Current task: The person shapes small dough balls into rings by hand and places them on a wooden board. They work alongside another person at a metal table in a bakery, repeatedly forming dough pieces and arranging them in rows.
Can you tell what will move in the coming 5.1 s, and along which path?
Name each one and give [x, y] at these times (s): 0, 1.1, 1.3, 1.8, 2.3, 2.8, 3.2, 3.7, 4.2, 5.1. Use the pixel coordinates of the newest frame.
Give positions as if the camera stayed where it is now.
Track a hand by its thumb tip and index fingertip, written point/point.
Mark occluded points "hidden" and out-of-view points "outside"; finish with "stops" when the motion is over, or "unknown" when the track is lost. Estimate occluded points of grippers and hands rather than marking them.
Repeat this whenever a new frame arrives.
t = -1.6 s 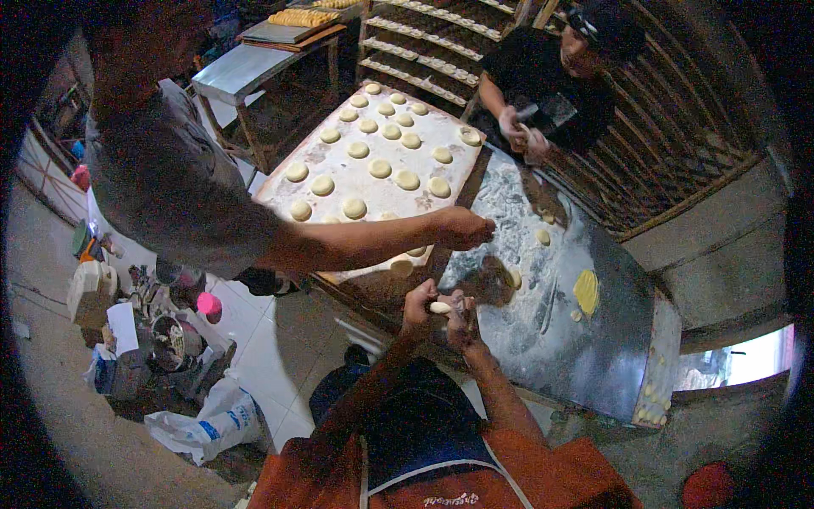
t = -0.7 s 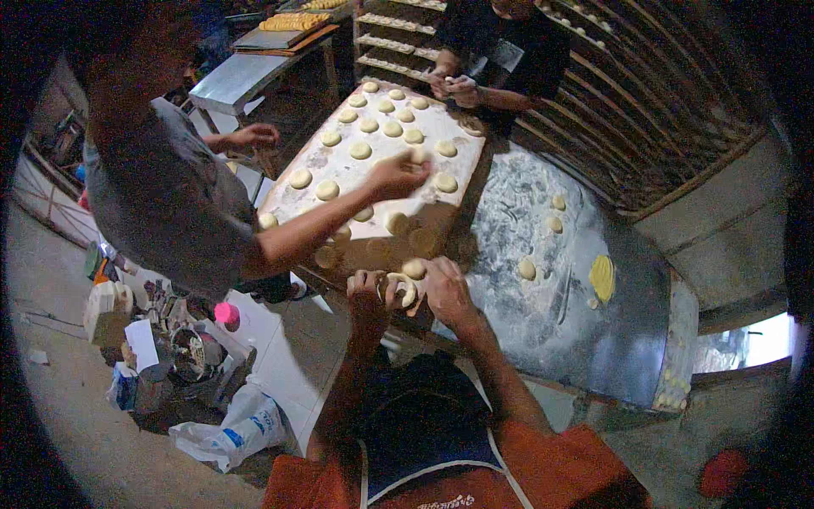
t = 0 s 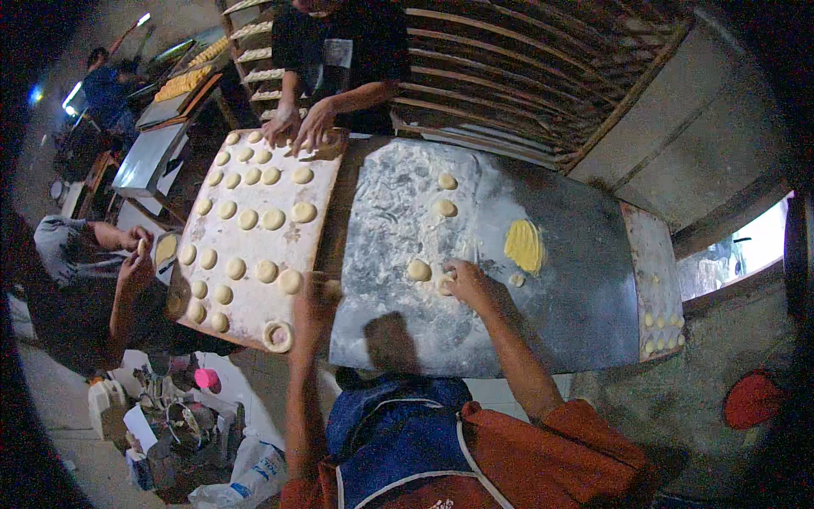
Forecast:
pale dough piece: [446, 285] [422, 300] [403, 294] [357, 298] [305, 316] [277, 337] stops
pale dough piece: [290, 281] [290, 281] [290, 281] [290, 281] [290, 281] [290, 279] [328, 283] [429, 257] [430, 273] [342, 280]
pale dough piece: [220, 322] [220, 322] [220, 322] [220, 322] [220, 322] [220, 321] [234, 320] [412, 276] [411, 280] [410, 287]
pale dough piece: [329, 291] hidden hidden [429, 294] stops
left hand: [337, 296]/[327, 290] [401, 294]/[398, 289] [389, 284]/[393, 291] [344, 285]/[345, 292] [294, 309]/[292, 310] [218, 326]/[211, 322] [251, 313]/[238, 305] [419, 269]/[413, 262] [425, 277]/[419, 263] [315, 266]/[329, 276]
right hand: [444, 286]/[447, 277] [439, 270]/[423, 278] [413, 278]/[403, 277] [353, 283]/[361, 302] [294, 308]/[303, 314] [294, 297]/[285, 272] [331, 283]/[334, 269] [430, 255]/[439, 249] [433, 265]/[426, 254] [352, 262]/[351, 277]

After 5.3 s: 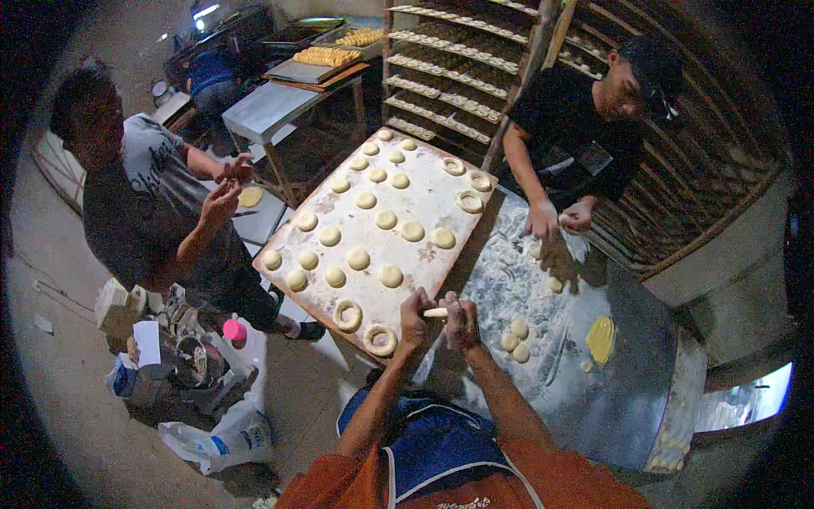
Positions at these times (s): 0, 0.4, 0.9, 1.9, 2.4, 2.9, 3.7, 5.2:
pale dough piece: [436, 312] [412, 301] [405, 306] stops
pale dough piece: [390, 275] [390, 275] [391, 273] [521, 326] [521, 342] [506, 335] [442, 322] [421, 274]
pale dough piece: [357, 258] [357, 258] [357, 258] [357, 258] [357, 258] [357, 258] [357, 258] [532, 327]
pale dough piece: [334, 276] [334, 276] [331, 271] [443, 308] [500, 325] stops
left hand: [426, 293]/[428, 302] [395, 288]/[391, 288] [344, 279]/[333, 265] [522, 325]/[521, 323] [518, 341]/[513, 329] [510, 329]/[503, 331] [440, 306]/[434, 313] [501, 314]/[495, 293]
right hand: [445, 301]/[443, 310] [411, 310]/[418, 303] [384, 279]/[387, 265] [523, 331]/[537, 317] [533, 329]/[518, 332] [508, 324]/[497, 328] [445, 312]/[446, 320] [532, 334]/[539, 324]

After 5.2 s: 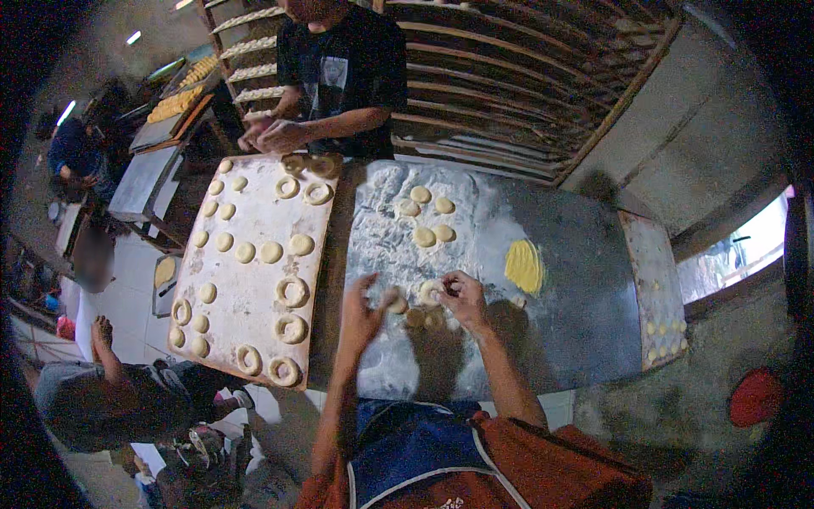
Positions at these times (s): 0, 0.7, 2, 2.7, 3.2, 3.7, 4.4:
pale dough piece: [432, 290] [431, 312] [315, 341] [260, 324] [252, 326] stops
pale dough piece: [397, 303] [397, 303] [397, 303] [397, 303] [391, 308] [413, 316] [378, 320]
left hand: [386, 295]/[372, 276] [430, 313]/[422, 303] [301, 331]/[304, 333] [250, 319]/[243, 320] [389, 311]/[388, 306] [415, 321]/[400, 308] [339, 314]/[355, 319]
right hand: [436, 297]/[440, 283] [449, 291]/[442, 291] [303, 339]/[314, 341] [407, 295]/[414, 272] [396, 316]/[403, 287] [422, 289]/[415, 290] [384, 306]/[380, 306]

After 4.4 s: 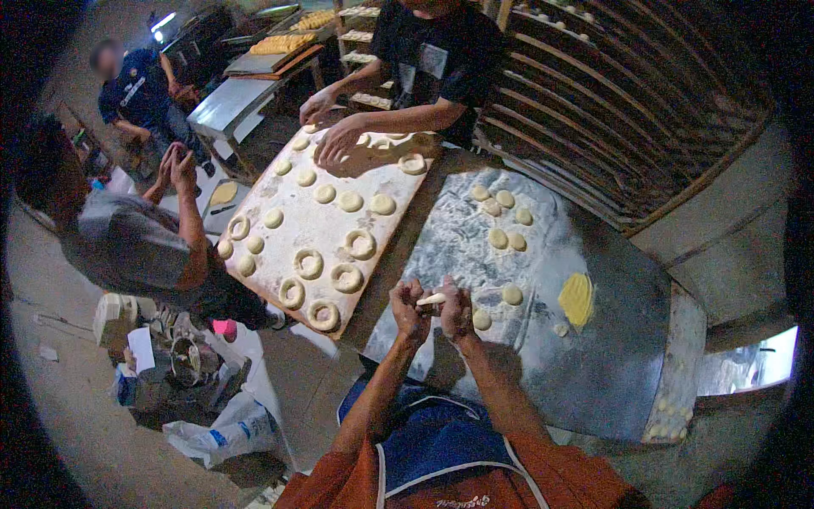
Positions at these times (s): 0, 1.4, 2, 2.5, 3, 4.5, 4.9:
pale dough piece: hidden [465, 305] [482, 313] [455, 301] [375, 295] [268, 280] [268, 280]
pale dough piece: [431, 299] [326, 230] stops
left hand: [397, 280]/[411, 290] [374, 236]/[366, 227] [476, 315]/[474, 297] [435, 285]/[441, 293] [358, 279]/[365, 285] [468, 318]/[466, 312] [480, 310]/[484, 306]
right hand: [442, 288]/[436, 288] [464, 310]/[474, 302] [490, 304]/[483, 288] [468, 288]/[458, 295] [381, 291]/[379, 285] [479, 322]/[489, 313] [484, 319]/[500, 295]

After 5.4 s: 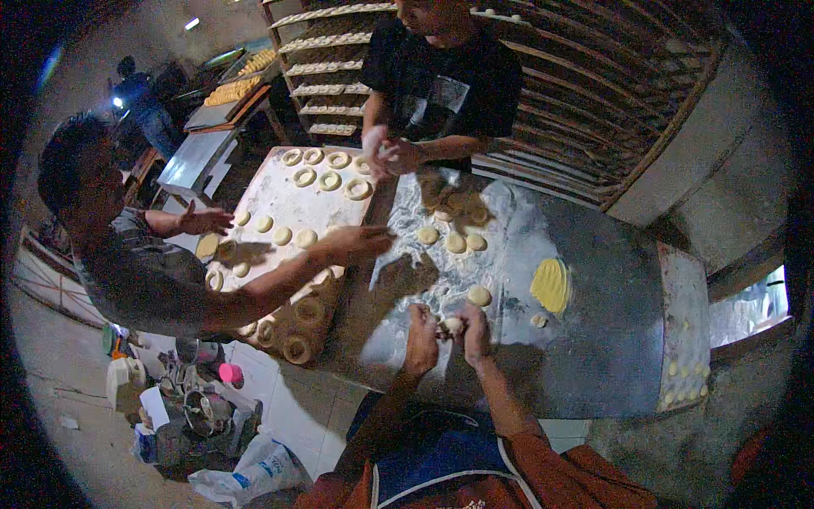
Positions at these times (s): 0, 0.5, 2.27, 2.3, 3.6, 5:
pale dough piece: [450, 326] [402, 324] [251, 294] stops
pale dough piece: [240, 268] [240, 268] [283, 286] [307, 286] [437, 318] [274, 292]
left hand: [432, 317]/[429, 313] [375, 307]/[386, 314] [225, 312]/[221, 313] [239, 312]/[233, 312] [429, 312]/[417, 301] [262, 280]/[265, 289]
right hand: [458, 309]/[449, 313] [415, 312]/[412, 316] [286, 288]/[287, 275] [309, 292]/[310, 278] [449, 301]/[442, 300] [269, 285]/[279, 285]

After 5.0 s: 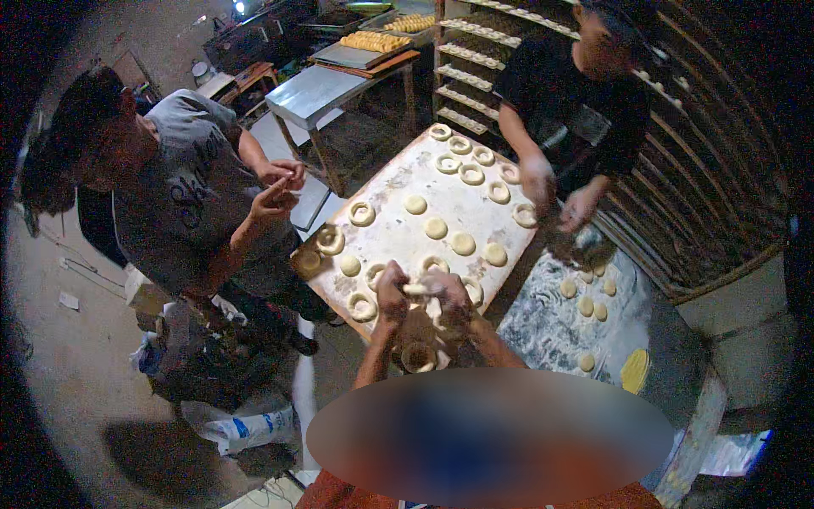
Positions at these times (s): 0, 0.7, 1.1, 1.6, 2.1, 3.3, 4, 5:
pale dough piece: [416, 289] [400, 250] [407, 252] stops
pale dough piece: hidden [542, 385] [549, 375] [561, 393] [560, 383] [372, 335] [339, 289] [339, 290]
pale dough piece: [350, 265] [350, 265] [350, 265] [350, 265] [350, 265] [350, 265] [349, 265] [554, 339]
left hand: [403, 269]/[400, 279] [400, 241]/[392, 230] [549, 376]/[549, 368] [565, 397]/[567, 383] [551, 370]/[552, 375] [368, 318]/[372, 320] [322, 274]/[321, 276] [444, 327]/[452, 310]
right hand: [420, 283]/[423, 283] [557, 375]/[564, 362] [551, 385]/[564, 372] [574, 383]/[570, 369] [575, 381]/[562, 382] [373, 336]/[374, 331] [355, 276]/[356, 255] [551, 338]/[557, 333]

